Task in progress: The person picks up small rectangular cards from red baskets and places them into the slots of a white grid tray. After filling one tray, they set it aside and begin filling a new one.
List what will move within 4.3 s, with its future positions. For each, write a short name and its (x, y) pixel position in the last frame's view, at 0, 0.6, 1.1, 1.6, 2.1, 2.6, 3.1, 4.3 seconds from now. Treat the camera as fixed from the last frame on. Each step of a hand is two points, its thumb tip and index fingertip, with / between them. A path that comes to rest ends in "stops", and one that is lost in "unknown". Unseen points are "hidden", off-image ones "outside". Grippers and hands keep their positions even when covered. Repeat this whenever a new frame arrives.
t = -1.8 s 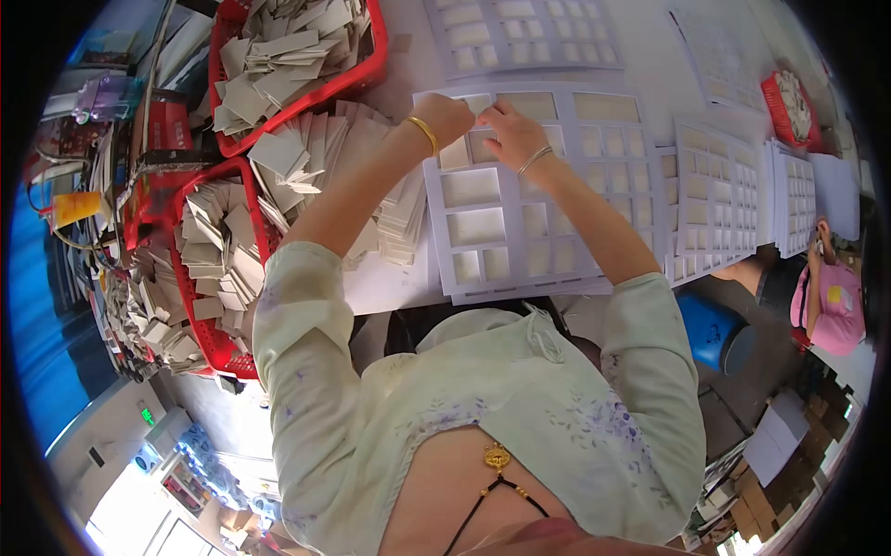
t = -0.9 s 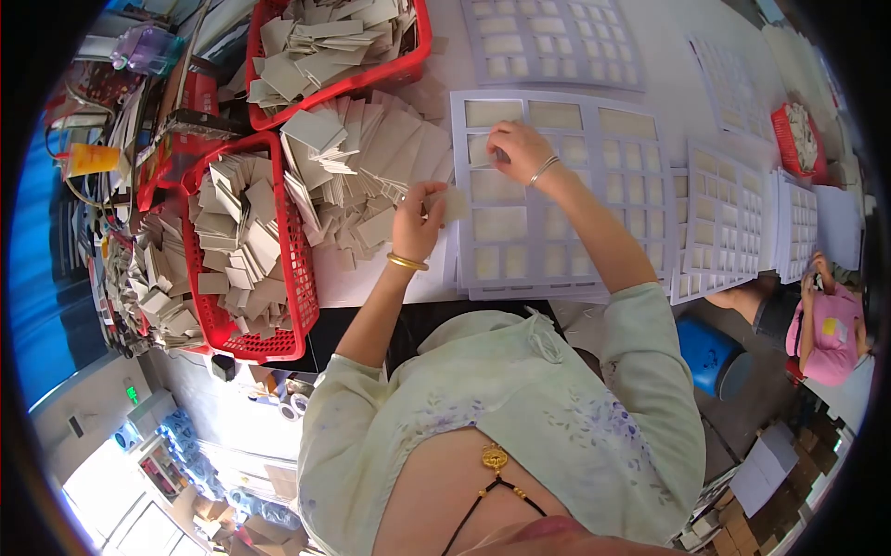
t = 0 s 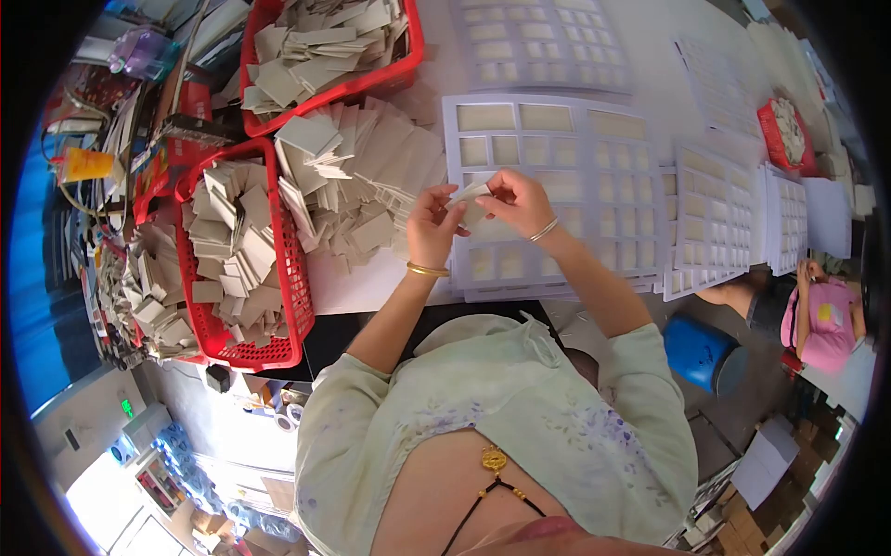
small grey card: (471, 211) (533, 148) stops
small grey card: (472, 192) (585, 141) (567, 150) stops
rectangular grey card: hidden hidden hidden hidden hidden hidden (510, 197) (592, 216)
left hand: (456, 200)/(456, 190) (524, 137)/(525, 133) (535, 135)/(535, 134) (519, 221)/(526, 214) (363, 297)/(363, 291) (227, 300)/(218, 297) (239, 284)/(217, 282) (450, 196)/(448, 189)
right hand: (482, 197)/(489, 191) (598, 143)/(599, 138) (576, 143)/(573, 136) (569, 151)/(567, 148) (375, 236)/(365, 228) (358, 250)/(332, 234) (497, 204)/(508, 175) (609, 214)/(615, 197)

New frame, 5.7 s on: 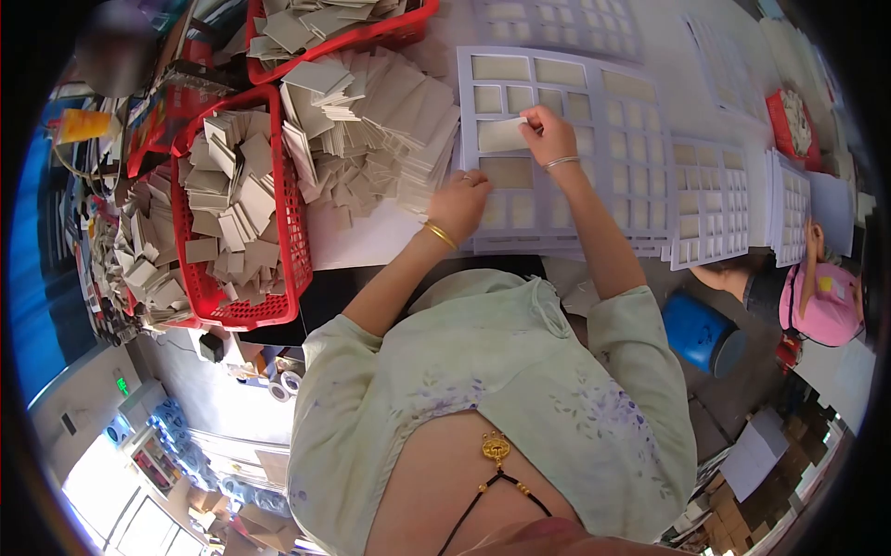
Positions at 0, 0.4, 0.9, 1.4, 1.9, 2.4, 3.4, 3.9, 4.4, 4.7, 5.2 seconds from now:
white grid tray: (571, 146) (571, 146) (571, 146) (571, 146) (571, 146) (571, 146) (571, 146) (581, 150) (628, 165) (758, 200) (727, 188)
rectangular grey card: (503, 135) (500, 135) (501, 134) (501, 134) (501, 134) (501, 134) (501, 134) (508, 125) (564, 145) (726, 199) hidden
rectangular grey card: (505, 172) (505, 172) (505, 172) (505, 172) (505, 172) (505, 172) (505, 172) (514, 161) (577, 189) (723, 230) hidden
small grey card: hidden hidden hidden hidden (384, 215) (494, 209) (493, 210) (503, 198) (568, 239) hidden hidden
small grey card: hidden hidden hidden hidden (408, 155) (528, 211) (522, 209) (535, 201) (605, 236) hidden hidden
left hand: (479, 198)/(487, 188) (477, 197)/(486, 186) (362, 221)/(358, 214) (348, 221)/(329, 214) (373, 217)/(369, 211) (488, 199)/(490, 195) (463, 214)/(462, 198) (482, 204)/(481, 196) (520, 243)/(520, 207) (482, 223)/(479, 198) (455, 195)/(453, 178)
right hand: (523, 125)/(525, 117) (523, 128)/(525, 118) (493, 144)/(491, 138) (359, 188)/(349, 184) (416, 154)/(411, 146) (540, 203)/(538, 195) (626, 212)/(640, 198) (679, 237)/(687, 236) (690, 246)/(695, 238) (771, 265)/(772, 260) (639, 60)/(641, 53)

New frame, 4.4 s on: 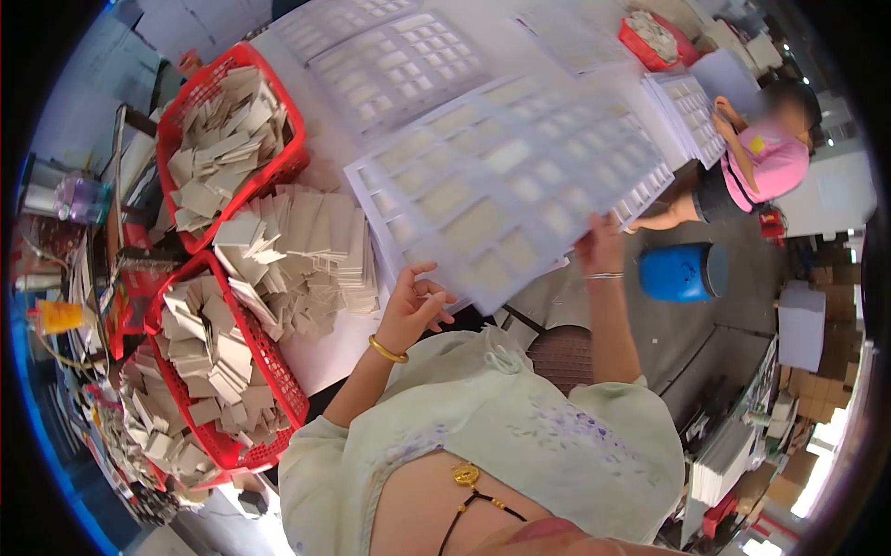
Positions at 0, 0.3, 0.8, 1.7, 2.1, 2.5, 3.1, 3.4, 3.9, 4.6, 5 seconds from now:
white grid tray: (508, 181) (645, 128) (612, 138) stops
rectangular grey card: (447, 197) (616, 150) hidden hidden hidden hidden hidden hidden hidden hidden hidden
rectangular grey card: (475, 227) (629, 177) hidden hidden hidden hidden hidden hidden hidden hidden hidden
rectangular grey card: hidden hidden hidden (259, 125) (325, 100) (437, 141) (433, 149) (432, 147) (423, 148) (428, 146) (432, 145)
rectangular grey card: hidden hidden hidden hidden hidden (202, 148) (387, 170) stops
left hand: (441, 296)/(431, 267) (411, 296)/(401, 277) (378, 283)/(372, 271) (200, 206)/(187, 187) (214, 185)/(207, 181) (190, 160)/(186, 157) (364, 171)/(362, 166) (362, 166)/(359, 163) (364, 170)/(363, 163) (372, 195)/(374, 188) (338, 241)/(341, 227)
right hand: (594, 211)/(597, 202) (689, 172)/(688, 167) (476, 87)/(475, 80) (276, 114)/(278, 112) (343, 92)/(346, 86) (456, 127)/(446, 118) (449, 134)/(441, 128) (450, 134)/(442, 119) (421, 134)/(416, 128) (443, 158)/(433, 159) (265, 212)/(265, 185)

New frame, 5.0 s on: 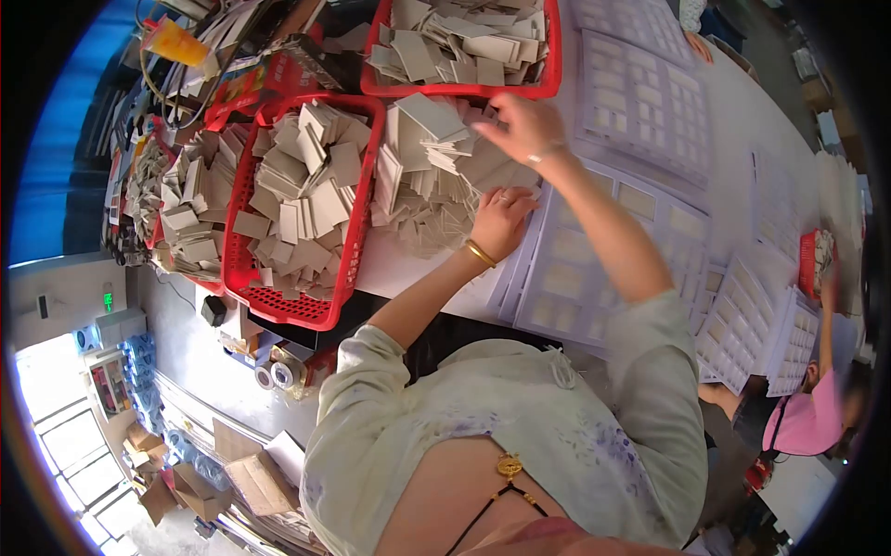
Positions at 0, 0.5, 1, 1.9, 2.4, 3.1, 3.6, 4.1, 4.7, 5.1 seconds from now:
long grey card: (430, 115) (429, 96) (615, 232) (684, 223) (686, 224) hidden hidden hidden hidden hidden
small grey card: hidden hidden hidden hidden hidden hidden hidden hidden (285, 222) (541, 231)
small grey card: hidden hidden hidden hidden hidden hidden hidden hidden (323, 239) (618, 219)
left hand: (520, 211)/(535, 204) (464, 214)/(473, 207) (588, 230)/(585, 224) (541, 242)/(544, 231) (415, 251)/(417, 245) (262, 267)/(259, 264) (284, 256)/(276, 247) (275, 251)/(273, 246) (274, 232)/(266, 222) (526, 234)/(528, 218)
right hand: (484, 130)/(502, 107) (454, 105)/(461, 100) (648, 240)/(647, 236) (705, 231)/(707, 231) (695, 233)/(696, 221) (340, 272)/(338, 268) (349, 280)/(344, 270) (334, 271)/(331, 267) (335, 237)/(333, 233) (629, 224)/(634, 209)

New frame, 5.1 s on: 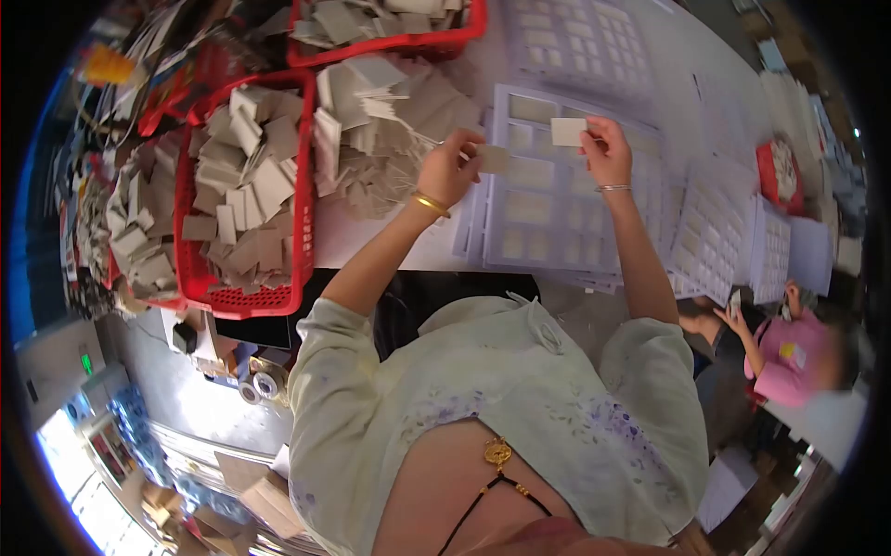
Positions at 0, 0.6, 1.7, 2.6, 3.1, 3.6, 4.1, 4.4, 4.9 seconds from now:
small grey card: (491, 158) (523, 135) stops
small grey card: (568, 132) (569, 143) (551, 144) hidden hidden hidden (548, 143) stops
small grey card: hidden hidden hidden hidden hidden (210, 272) (500, 150) (580, 142) (581, 146)
small grey card: hidden hidden hidden hidden hidden (267, 205) (590, 116) (608, 149) (596, 154)
left hand: (477, 160)/(475, 144) (521, 121)/(528, 116) (380, 179)/(387, 168) (226, 277)/(221, 275) (226, 279)/(222, 286) (218, 270)/(211, 273) (484, 150)/(479, 136) (569, 132)/(569, 128) (572, 137)/(572, 137)
right hand: (580, 134)/(583, 119) (586, 141)/(584, 134) (552, 149)/(553, 146) (274, 218)/(273, 221) (289, 226)/(285, 225) (270, 201)/(247, 203) (598, 112)/(601, 108) (622, 146)/(622, 139) (606, 147)/(604, 143)

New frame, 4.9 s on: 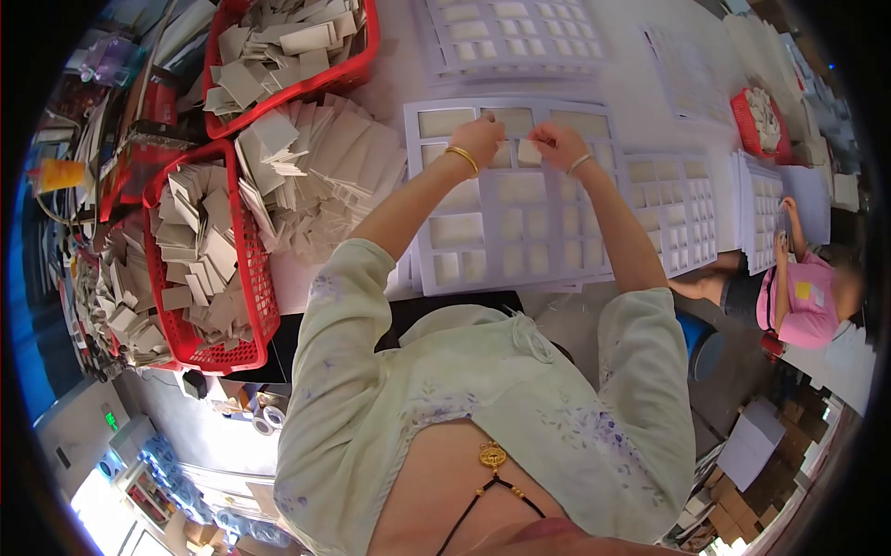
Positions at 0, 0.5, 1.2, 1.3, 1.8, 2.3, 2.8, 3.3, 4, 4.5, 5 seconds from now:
rectangular grey card: hidden hidden hidden hidden (187, 336) (408, 238) (455, 191) (454, 193) (446, 195) stops
rectangular grey card: hidden hidden hidden hidden (212, 294) (457, 161) (509, 208) (463, 230) (458, 230) stops
left hand: (495, 141)/(495, 142) (416, 199)/(423, 192) (224, 325)/(213, 316) (218, 327)/(211, 319) (183, 347)/(174, 344) (383, 240)/(377, 226) (433, 184)/(431, 178) (431, 190)/(432, 180) (314, 263)/(310, 259) (323, 243)/(309, 235) (288, 249)/(280, 242)
right hand: (537, 144)/(534, 139) (526, 150)/(528, 151) (234, 309)/(228, 308) (239, 309)/(237, 308) (220, 295)/(210, 291) (470, 163)/(468, 149) (530, 211)/(530, 202) (478, 221)/(480, 212) (380, 242)/(382, 238) (329, 235)/(331, 232) (338, 234)/(335, 230)

